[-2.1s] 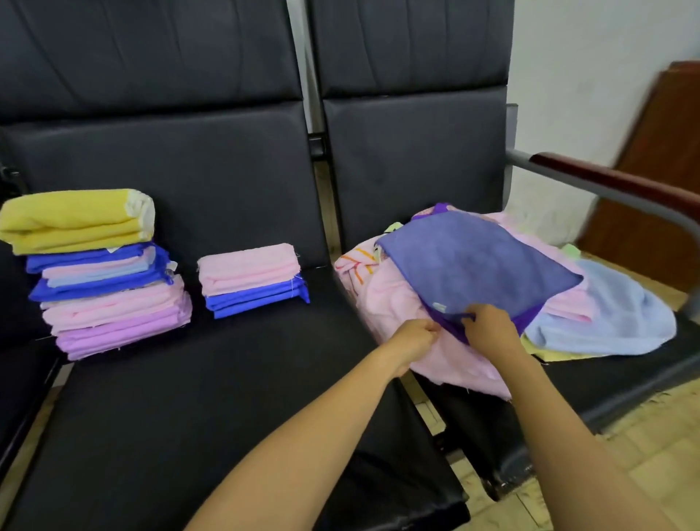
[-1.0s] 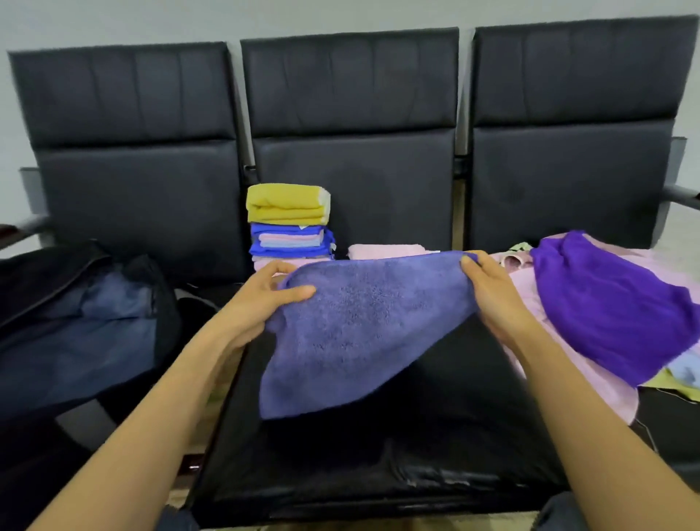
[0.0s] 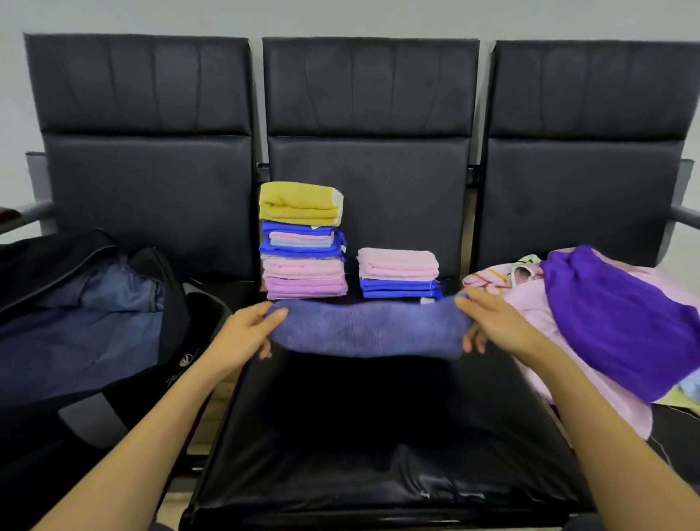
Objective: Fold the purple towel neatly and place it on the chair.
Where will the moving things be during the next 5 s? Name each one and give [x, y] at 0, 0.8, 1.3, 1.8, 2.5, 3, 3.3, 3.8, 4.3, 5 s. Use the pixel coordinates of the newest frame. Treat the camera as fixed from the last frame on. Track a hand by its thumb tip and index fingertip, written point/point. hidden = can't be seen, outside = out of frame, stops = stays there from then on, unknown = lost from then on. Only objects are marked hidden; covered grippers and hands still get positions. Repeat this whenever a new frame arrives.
slate-purple fluffy towel: [370, 328] [372, 389] [373, 390] [354, 368] [391, 387] [379, 374] [385, 348] [390, 349] [390, 332] [401, 253]
left hand: [284, 309]/[288, 318] [307, 339]/[301, 352] [312, 363]/[294, 361] [311, 321]/[303, 330] [365, 375]/[365, 357] [370, 362]/[378, 366] [367, 344]/[368, 333] [369, 353]/[363, 320] [367, 321]/[356, 314] [374, 267]/[381, 249]
right hand: [458, 297]/[454, 308] [446, 362]/[458, 370] [433, 360]/[437, 351] [354, 405]/[340, 414] [420, 391]/[423, 382] [411, 353]/[435, 344] [406, 342]/[415, 310] [413, 351]/[406, 315] [414, 323]/[415, 310] [430, 262]/[425, 241]

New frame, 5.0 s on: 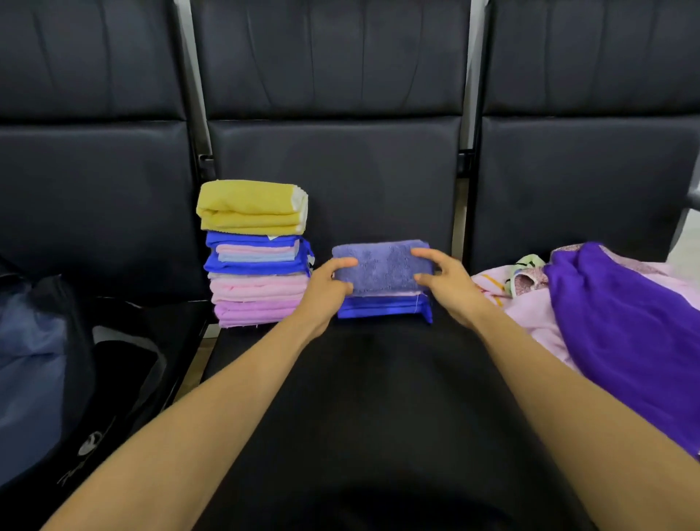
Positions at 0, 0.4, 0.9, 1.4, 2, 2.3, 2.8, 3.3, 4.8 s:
slate-purple fluffy towel: [381, 267] [377, 256] stops
bright purple towel: [629, 334] [629, 334] [629, 334] [633, 324] [569, 335] [440, 365] [348, 408] [349, 401] [353, 424]
left hand: [347, 286]/[355, 263] [343, 268]/[353, 256] [399, 290]/[407, 272] [560, 379]/[571, 364] [572, 329]/[577, 303] [473, 352]/[448, 334] [272, 396]/[262, 393] [228, 386]/[229, 374] [239, 390]/[232, 407]
right hand: [417, 277]/[410, 251] [408, 258]/[402, 249] [448, 273]/[452, 258] [597, 389]/[619, 376] [614, 298]/[595, 299] [499, 309]/[496, 305] [422, 354]/[419, 353] [465, 344]/[455, 330] [464, 416]/[464, 427]

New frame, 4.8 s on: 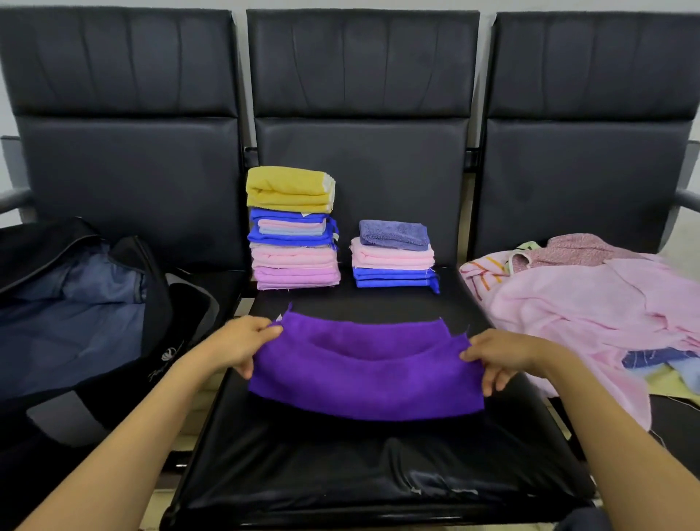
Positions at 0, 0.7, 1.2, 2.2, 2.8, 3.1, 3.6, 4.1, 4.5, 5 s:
bright purple towel: [369, 370] [369, 372] [364, 367] [412, 369] [405, 332] [376, 318] [364, 332] [368, 325] [369, 319] [381, 313]
left hand: [279, 326]/[272, 342] [291, 341]/[264, 334] [288, 332]/[295, 312] [381, 359]/[355, 341] [412, 300]/[416, 303] [365, 279]/[370, 284] [327, 306]/[321, 287] [334, 330]/[329, 290] [336, 326]/[334, 300] [338, 305]/[324, 297]
right hand: [461, 356]/[461, 365] [440, 346]/[452, 334] [404, 368]/[399, 361] [439, 356]/[446, 352] [426, 334]/[430, 351] [420, 291]/[385, 325] [407, 309]/[391, 299] [397, 332]/[394, 294] [404, 320]/[400, 289] [420, 296]/[422, 278]

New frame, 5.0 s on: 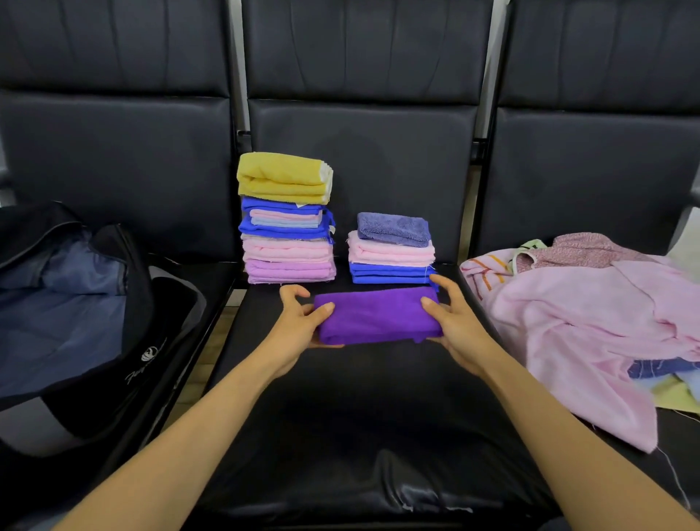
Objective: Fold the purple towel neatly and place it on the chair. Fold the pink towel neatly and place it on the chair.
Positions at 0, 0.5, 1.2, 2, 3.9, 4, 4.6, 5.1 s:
bright purple towel: [377, 315] [397, 229] [393, 218] stops
light pink towel: [591, 326] hidden hidden [623, 322] hidden [399, 313] [364, 354] [376, 338]
left hand: [332, 305]/[317, 296] [362, 236]/[371, 221] [367, 219]/[371, 211] [547, 340]/[545, 320] unknown
right hand: [419, 298]/[422, 278] [427, 236]/[424, 222] [438, 214]/[438, 205] [584, 348]/[604, 333] unknown

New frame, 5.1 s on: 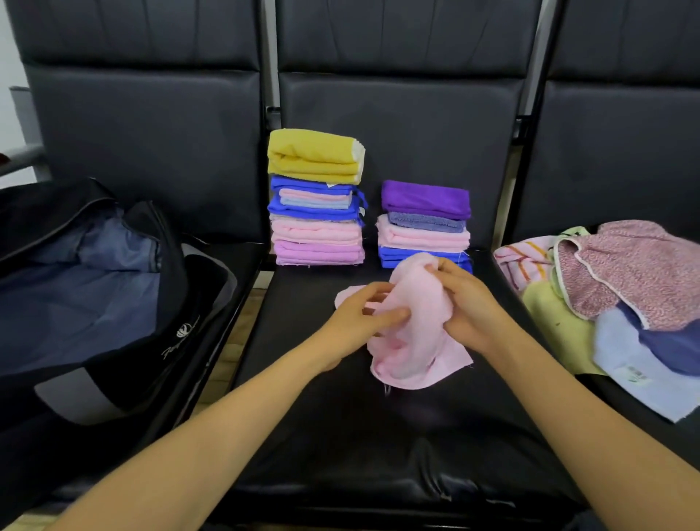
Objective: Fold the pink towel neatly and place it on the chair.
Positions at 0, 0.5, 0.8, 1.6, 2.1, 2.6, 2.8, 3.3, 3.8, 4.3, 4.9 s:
light pink towel: [416, 323] [412, 329] [404, 341] [410, 336] [400, 353] [416, 345] [411, 346] [420, 351] [404, 357] [415, 362] [408, 338]
left hand: [407, 305]/[405, 292] [405, 307]/[392, 286] [372, 274]/[368, 265] [409, 338]/[388, 287] [406, 331]/[403, 320] [376, 306]/[380, 303] [398, 329]/[397, 311] [375, 311]/[371, 308] [361, 346]/[358, 344] [354, 359]/[367, 339] [324, 236]/[318, 231]
right hand: [421, 269]/[413, 265] [405, 274]/[398, 266] [415, 296]/[411, 289] [411, 287]/[396, 285] [411, 340]/[425, 345] [425, 357]/[421, 332] [426, 317]/[423, 309] [433, 380]/[421, 348] [431, 348]/[417, 309] [502, 345]/[501, 341] [520, 253]/[515, 238]

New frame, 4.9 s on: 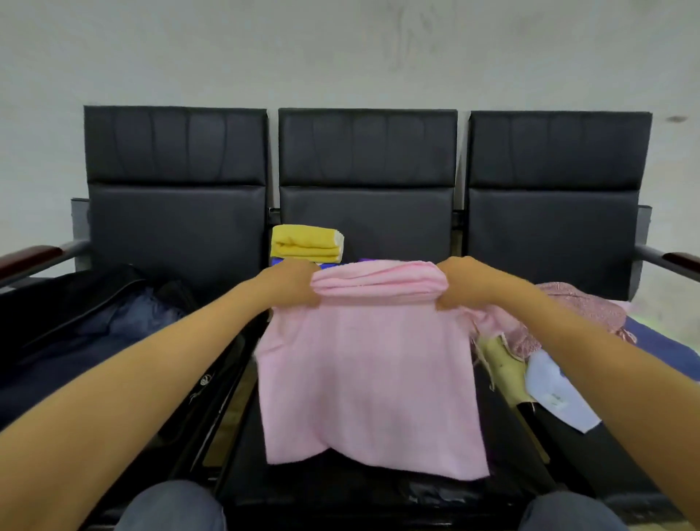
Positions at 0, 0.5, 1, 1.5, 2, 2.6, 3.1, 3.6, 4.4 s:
light pink towel: [374, 367] [373, 296] [377, 412] [376, 412] [375, 414] [369, 425] [373, 407] [393, 304] [387, 334]
left hand: [314, 299]/[311, 296] [311, 299]/[314, 277] [337, 444]/[325, 431] [339, 416]/[338, 407] [315, 362]/[315, 362] [317, 350]/[309, 337] [307, 341]/[296, 345] [296, 252]/[290, 254] [302, 242]/[290, 240]
right hand: [441, 304]/[439, 295] [443, 292]/[433, 272] [420, 442]/[427, 434] [424, 373]/[429, 377] [429, 354]/[431, 355] [424, 364]/[426, 349] [443, 359]/[444, 350] [487, 252]/[497, 246] [494, 252]/[490, 253]

